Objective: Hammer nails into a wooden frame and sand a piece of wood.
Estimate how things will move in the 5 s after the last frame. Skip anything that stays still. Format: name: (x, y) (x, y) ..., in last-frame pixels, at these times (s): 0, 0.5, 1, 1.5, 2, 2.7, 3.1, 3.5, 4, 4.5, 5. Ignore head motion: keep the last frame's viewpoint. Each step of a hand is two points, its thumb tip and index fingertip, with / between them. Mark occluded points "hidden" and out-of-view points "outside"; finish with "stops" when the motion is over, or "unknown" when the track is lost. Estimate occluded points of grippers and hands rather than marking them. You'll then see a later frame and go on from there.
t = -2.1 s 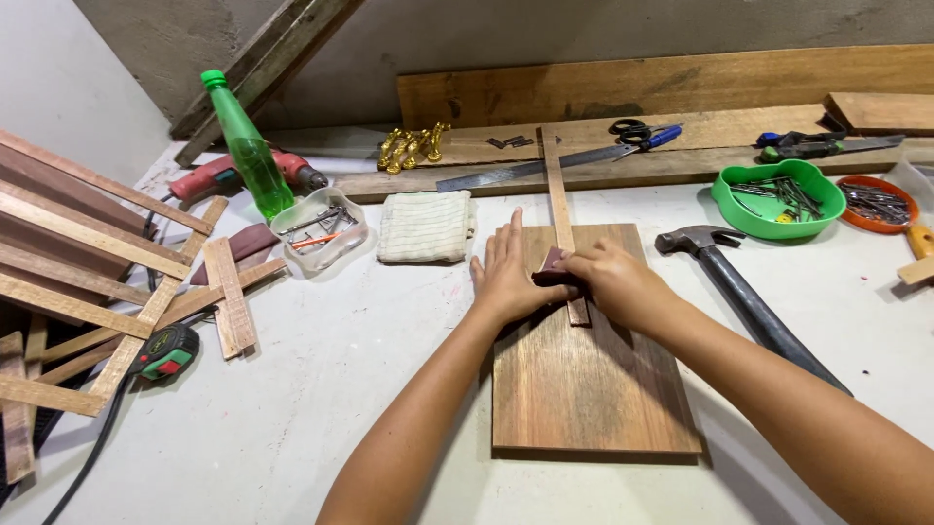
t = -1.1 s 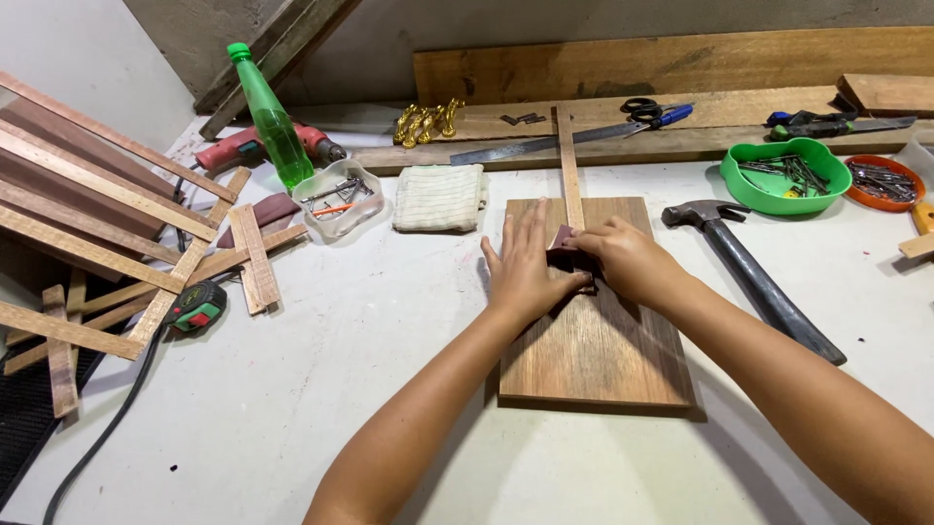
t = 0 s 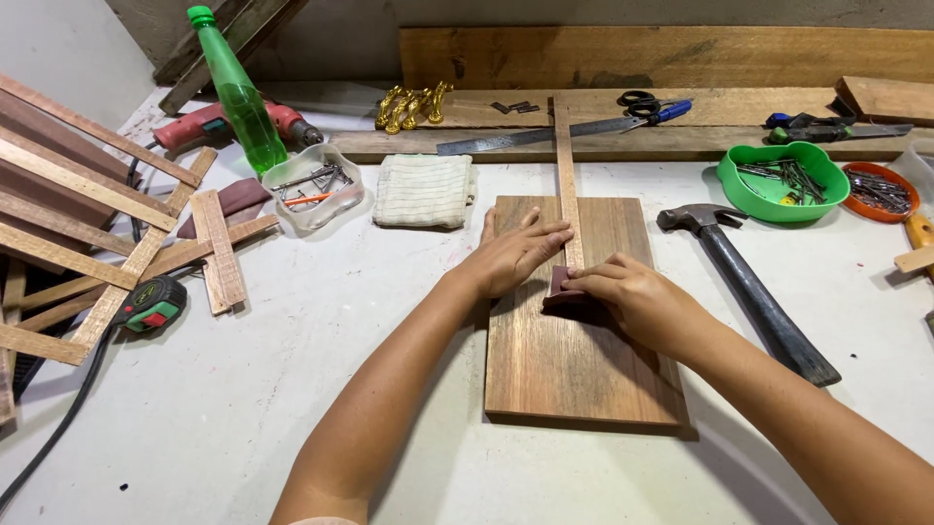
thin light wooden strip: (568, 201) (567, 203) (568, 207) (561, 225) (559, 221) (590, 291) (586, 295) (582, 296) (586, 335) (581, 345) (580, 335)
folded maroon sandpaper: (563, 292) (564, 291) (562, 267) (573, 324) (622, 269) (622, 247) (617, 245) (621, 241) (624, 239) (554, 235) (545, 194)
left hand: (557, 239)/(572, 232) (555, 237)/(572, 240) (557, 239)/(570, 245) (576, 272)/(570, 272) (573, 252)/(547, 211) (580, 276)/(561, 264) (584, 280)/(582, 244) (590, 284)/(578, 264) (600, 296)/(569, 270) (586, 304)/(574, 277) (586, 307)/(573, 278)
right hand: (589, 306)/(567, 285) (597, 310)/(566, 287) (596, 276)/(564, 258) (618, 341)/(573, 316) (635, 288)/(614, 263) (630, 268)/(620, 248) (625, 263)/(615, 245) (627, 253)/(619, 236) (626, 251)/(619, 236) (582, 257)/(560, 231) (571, 203)/(546, 189)

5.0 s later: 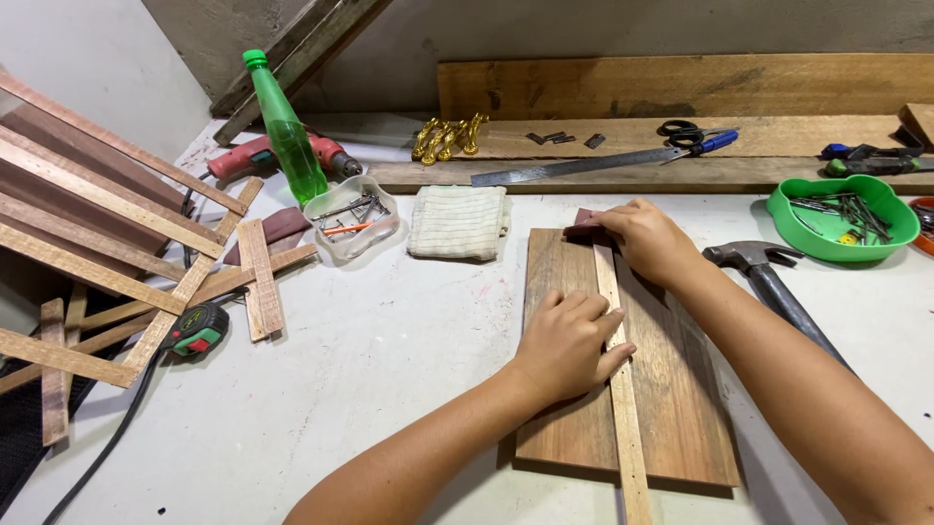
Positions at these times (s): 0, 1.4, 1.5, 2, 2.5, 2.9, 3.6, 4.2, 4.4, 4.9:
thin light wooden strip: (622, 379) (618, 386) (617, 375) (617, 391) (602, 331) (603, 323) (601, 331) (605, 332) (603, 333) (610, 327)
folded maroon sandpaper: (584, 223) (587, 267) (583, 241) (585, 261) (614, 260) (595, 252) (589, 273) (591, 227) (586, 271) (590, 214)
left hand: (629, 349)/(615, 317) (646, 386)/(596, 309) (644, 380)/(599, 307) (630, 355)/(600, 304) (621, 292)/(598, 270) (616, 334)/(601, 302) (617, 341)/(598, 308) (621, 342)/(604, 306) stops
right hand: (611, 233)/(585, 218) (615, 283)/(587, 263) (617, 255)/(587, 240) (621, 280)/(592, 260) (636, 282)/(612, 256) (633, 265)/(604, 248) (617, 288)/(591, 268) (619, 240)/(598, 224) (620, 287)/(593, 266) (621, 225)/(597, 206)

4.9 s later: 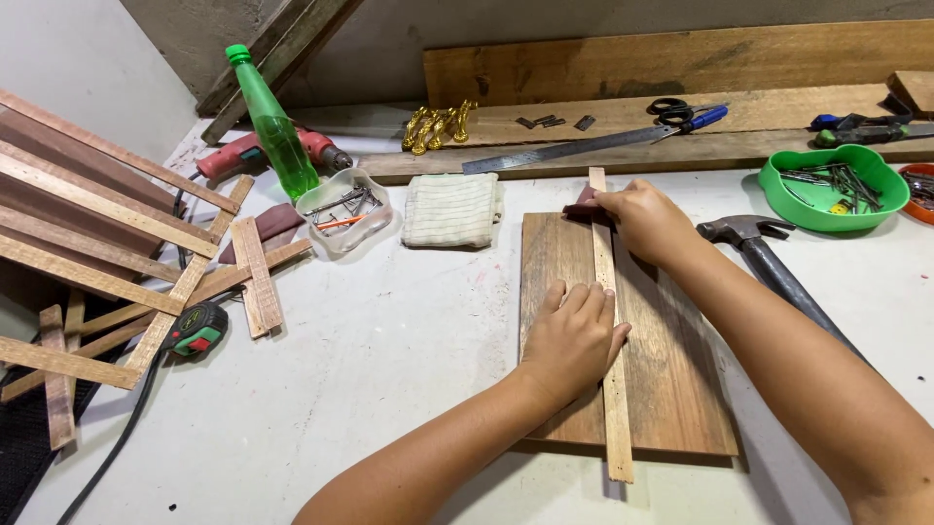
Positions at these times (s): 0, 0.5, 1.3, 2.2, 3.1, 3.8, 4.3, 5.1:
thin light wooden strip: (609, 315) (608, 320) (608, 293) (602, 264) (603, 267) (602, 260) (603, 258) (597, 230)
folded maroon sandpaper: (584, 203) (591, 266) (591, 224) (579, 212) (584, 242) (594, 279) (578, 209) (585, 261)
left hand: (625, 328)/(603, 293) (625, 333)/(600, 301) (628, 316)/(616, 295) (624, 341)/(607, 308) (630, 345)/(610, 309) (629, 349)/(607, 313) (652, 387)/(608, 314) (624, 336)/(594, 295)
right hand: (615, 212)/(591, 194) (623, 283)/(599, 262) (621, 244)/(601, 220) (607, 224)/(583, 209) (624, 256)/(589, 240) (626, 300)/(595, 277) (610, 219)/(585, 206) (619, 285)/(590, 263)

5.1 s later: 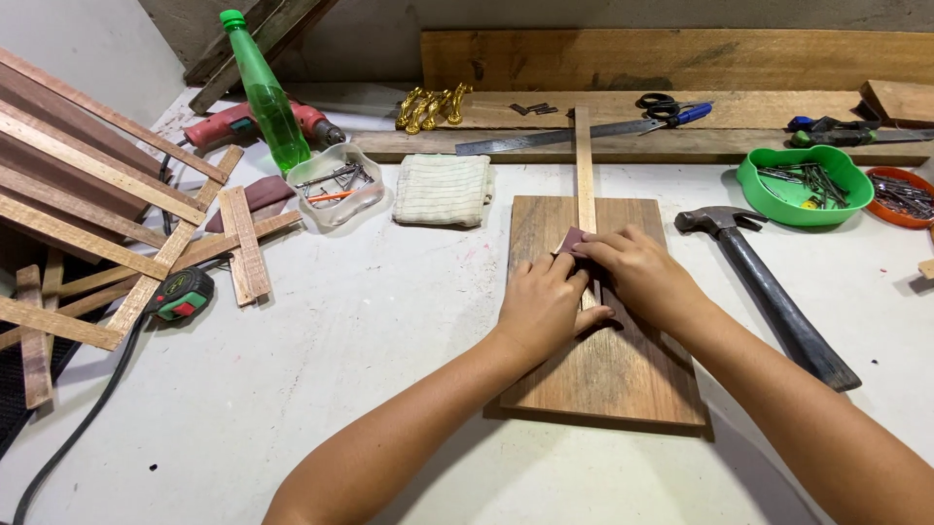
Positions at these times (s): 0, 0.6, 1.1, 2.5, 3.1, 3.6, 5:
thin light wooden strip: (587, 213) (581, 206) (587, 207) (587, 226) (592, 224) (594, 229) (590, 233)
folded maroon sandpaper: (574, 244) (568, 180) (578, 248) (578, 256) (588, 300) (597, 327) (621, 285)
left hand: (607, 316)/(581, 276) (608, 313)/(578, 265) (609, 316)/(580, 288) (577, 236)/(590, 234) (577, 237)/(595, 232) (580, 244)/(597, 237) (562, 258)/(557, 230)
right hand: (604, 268)/(578, 246) (593, 194)/(576, 183) (618, 281)/(586, 253) (604, 282)/(585, 262) (629, 330)/(591, 301) (632, 350)/(598, 325) (656, 314)/(627, 288)

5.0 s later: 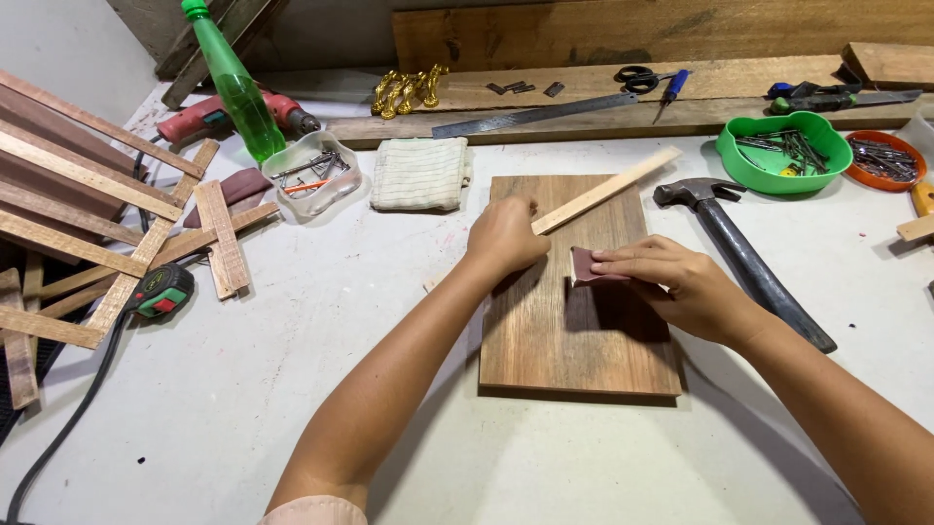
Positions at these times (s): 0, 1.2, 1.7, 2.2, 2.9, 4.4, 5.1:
thin light wooden strip: (562, 216) (502, 253) (509, 251) (514, 248) (516, 243) (593, 246) (598, 253)
folded maroon sandpaper: (590, 267) (581, 244) (594, 241) (653, 241) (630, 240) (612, 238) (646, 249)
left hand: (535, 242)/(530, 214) (537, 258)/(540, 240) (540, 257)/(543, 238) (543, 255)/(547, 238) (541, 252)/(544, 236) (544, 256)/(544, 239) (543, 260)/(544, 244)
right hand: (626, 295)/(596, 270) (612, 263)/(588, 244) (617, 262)/(603, 242) (698, 261)/(664, 243) (674, 261)/(644, 241) (642, 258)/(620, 241) (688, 270)/(654, 251)

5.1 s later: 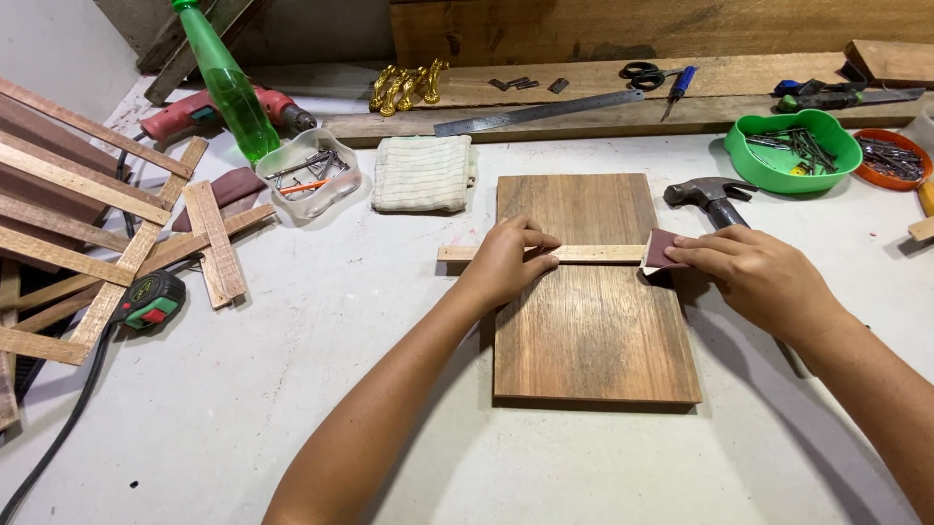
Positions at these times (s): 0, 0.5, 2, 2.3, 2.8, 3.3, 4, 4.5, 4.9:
thin light wooden strip: (613, 254) (606, 245) (638, 234) (676, 234) (688, 243) (691, 247) (698, 247) (679, 245) (661, 247)
folded maroon sandpaper: (661, 249) (574, 242) (540, 237) (580, 234) (563, 245) (606, 247) (566, 231) (589, 247) (572, 253)
left hand: (556, 262)/(557, 245) (543, 259)/(545, 241) (521, 251)/(522, 232) (497, 254)/(499, 242) (522, 258)/(520, 246) (526, 260)/(523, 250) (547, 270)/(540, 244) (537, 256)/(536, 251) (507, 276)/(508, 251)
right hand: (705, 269)/(670, 251) (604, 260)/(586, 242) (569, 252)/(553, 236) (601, 250)/(589, 238) (586, 268)/(571, 250) (646, 259)/(615, 250) (608, 248)/(582, 232) (624, 272)/(601, 245) (602, 277)/(581, 254)

